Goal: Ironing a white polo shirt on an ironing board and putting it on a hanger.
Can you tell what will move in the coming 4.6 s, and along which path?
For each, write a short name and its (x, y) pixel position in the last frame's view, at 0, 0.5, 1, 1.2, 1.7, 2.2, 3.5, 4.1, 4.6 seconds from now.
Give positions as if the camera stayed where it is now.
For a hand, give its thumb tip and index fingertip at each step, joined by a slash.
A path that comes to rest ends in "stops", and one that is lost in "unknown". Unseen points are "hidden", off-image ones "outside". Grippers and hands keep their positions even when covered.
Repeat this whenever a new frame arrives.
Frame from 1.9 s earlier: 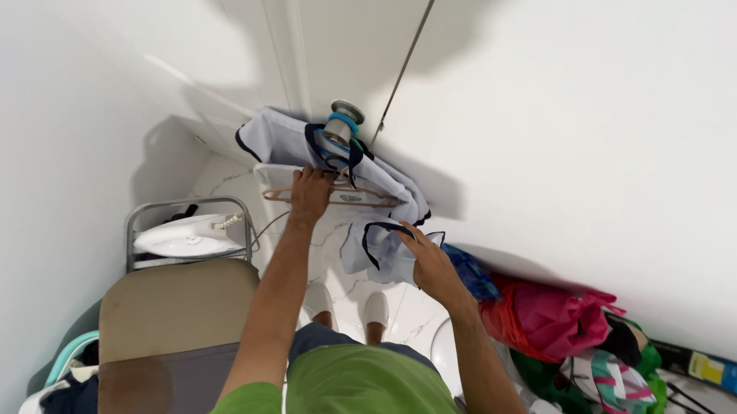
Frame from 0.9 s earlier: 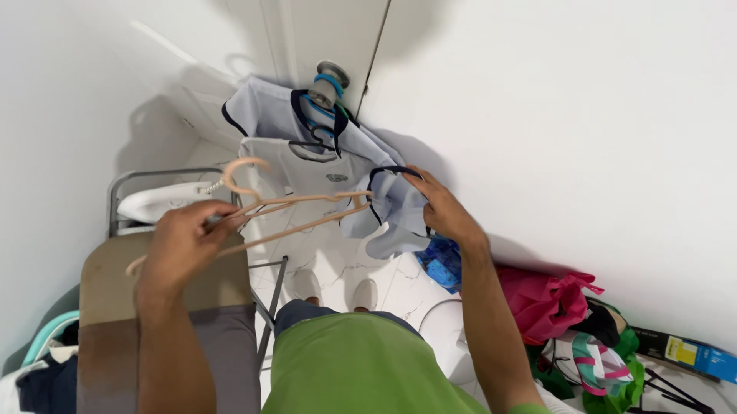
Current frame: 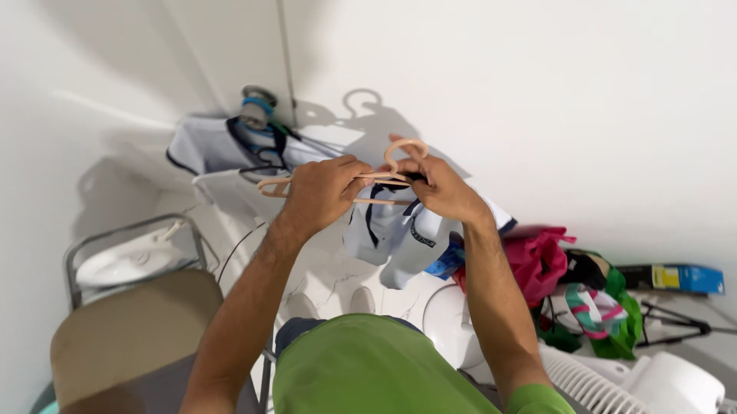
white polo shirt with navy collar: (403, 236) (389, 224) (383, 235) (374, 229) (400, 230) (379, 236) (363, 226) (352, 234) (360, 243)
peach plastic hanger: (389, 184) (395, 152) (436, 181) (426, 202) (431, 208) (427, 202) (324, 177) (341, 178) (364, 183)
left hand: (370, 180)/(368, 175) (356, 170)/(351, 172) (350, 187)/(349, 178) (336, 174)/(344, 164) (388, 226)/(388, 211) (348, 192)/(343, 183) (288, 191)/(285, 179) (293, 189)/(288, 178) (290, 203)/(283, 193)
right hand: (421, 184)/(383, 165) (408, 170)/(397, 129) (448, 188)/(450, 163) (438, 211)/(438, 204) (451, 217)/(445, 209) (451, 212)/(450, 182) (458, 205)/(456, 197) (418, 193)/(414, 183) (417, 199)/(418, 187)

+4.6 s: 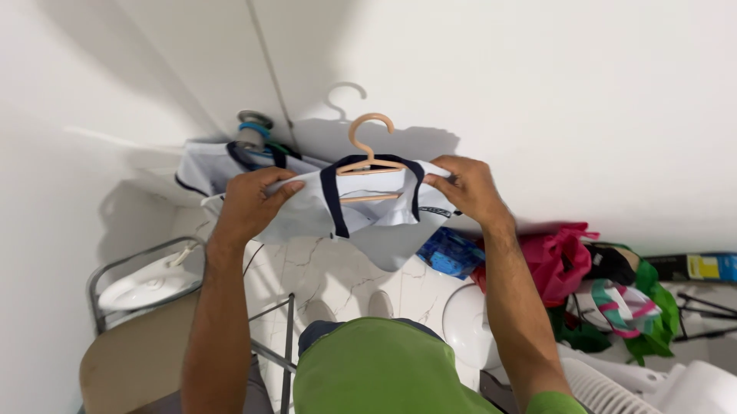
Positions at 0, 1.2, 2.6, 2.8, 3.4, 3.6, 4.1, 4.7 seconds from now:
white polo shirt with navy collar: (368, 224) (366, 266) (362, 208) (369, 191) (380, 174) (382, 177) (369, 190) (340, 235)
peach plastic hanger: (371, 166) (340, 212) (364, 171) (369, 153) (382, 150) (382, 149) (359, 152) (323, 222)
left hand: (301, 185)/(294, 177) (301, 258)/(293, 255) (328, 204)/(324, 209) (332, 183)/(327, 186) (348, 162)/(344, 160) (348, 159)/(344, 160) (330, 170)/(322, 175) (291, 275)/(287, 277)
right hand: (423, 181)/(424, 170) (413, 204)/(420, 198) (383, 147)/(387, 146) (393, 135)/(394, 123) (417, 150)/(414, 146) (397, 176)/(406, 182) (394, 170)/(395, 175) (387, 188)/(392, 160)

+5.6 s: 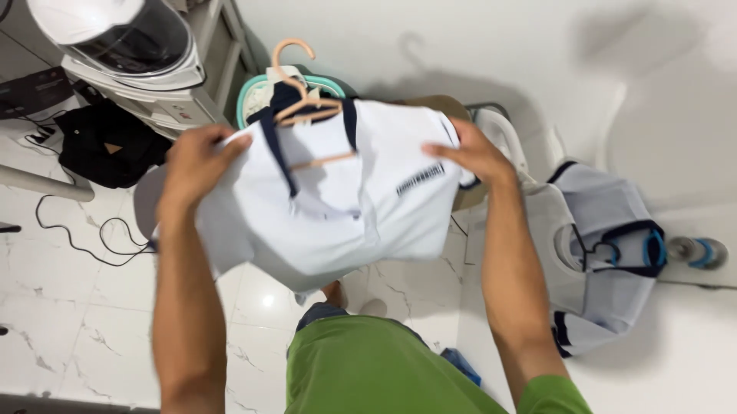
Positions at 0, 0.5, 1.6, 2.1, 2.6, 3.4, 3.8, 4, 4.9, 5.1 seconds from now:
white polo shirt with navy collar: (340, 207) (317, 171) (329, 180) (331, 174) (321, 180) (324, 186) stops
peach plastic hanger: (306, 106) (288, 98) (301, 108) (305, 117) stops
left hand: (248, 141)/(237, 144) (244, 141)/(227, 127) (173, 194)/(170, 199) (201, 194)/(174, 186) (322, 203)/(323, 187) (333, 206)/(331, 212) stops
right hand: (423, 149)/(424, 132) (400, 152)/(418, 141) (420, 118)/(425, 120) (417, 134)/(418, 121) (341, 203)/(346, 192) (343, 208)/(346, 210) stops

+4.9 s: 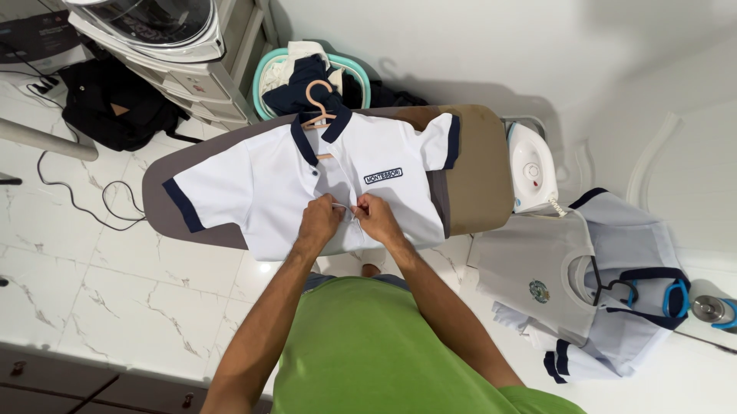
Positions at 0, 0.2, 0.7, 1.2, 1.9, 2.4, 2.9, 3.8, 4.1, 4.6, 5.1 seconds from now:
left hand: (342, 210)/(334, 209) (341, 207)/(338, 210) (345, 210)/(344, 214) (340, 211)/(340, 212) (343, 206)/(342, 204) (345, 203)/(342, 197) (344, 205)/(342, 196) (339, 207)/(332, 203) (347, 205)/(344, 205) (345, 206)/(341, 208) (342, 206)/(339, 208)

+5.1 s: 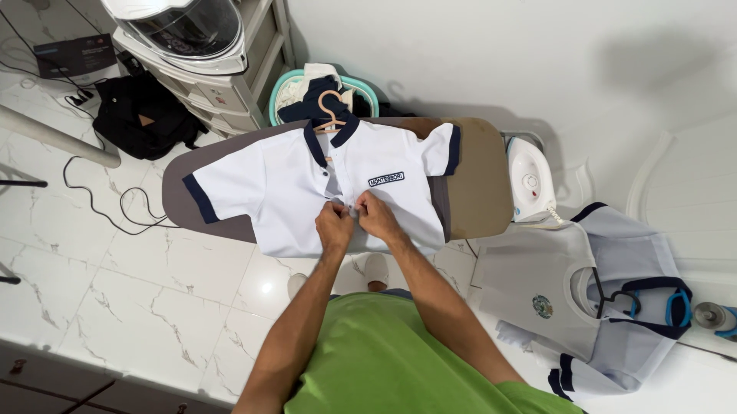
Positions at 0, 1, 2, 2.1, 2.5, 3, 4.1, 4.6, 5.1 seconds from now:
left hand: (345, 208)/(341, 210) (346, 205)/(343, 206) (346, 211)/(342, 214) (345, 211)/(341, 213) (342, 212)/(341, 213) (345, 206)/(338, 205) (341, 179)/(341, 168) (340, 178)/(337, 180) (341, 179)/(338, 183)
right hand: (359, 204)/(360, 203) (356, 207)/(358, 205) (355, 208)/(357, 207) (355, 208)/(357, 207) (352, 208)/(355, 208) (353, 206)/(354, 206) (352, 176)/(356, 177) (351, 178)/(353, 177) (348, 181)/(347, 179)

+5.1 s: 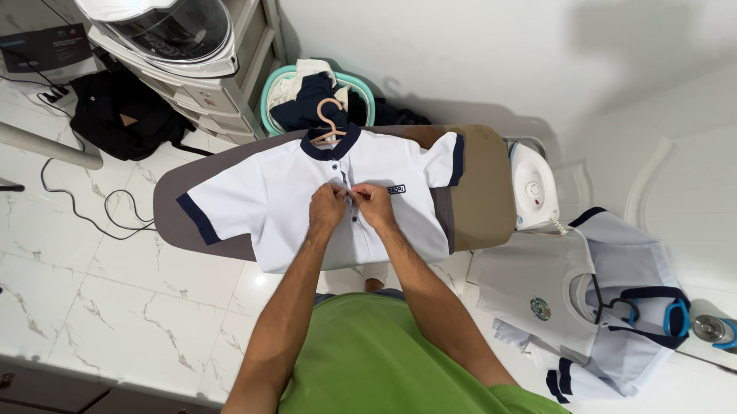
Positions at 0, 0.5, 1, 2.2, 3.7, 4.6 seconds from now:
left hand: (344, 191)/(341, 195) (342, 192)/(340, 194) (342, 192)/(339, 193) (334, 178)/(330, 164) (333, 169)/(330, 167) (339, 170)/(337, 171)
right hand: (351, 193)/(350, 190) (349, 196)/(347, 193) (349, 197)/(350, 194) (346, 185)/(359, 175) (348, 168)/(348, 169) (350, 172)/(345, 170)

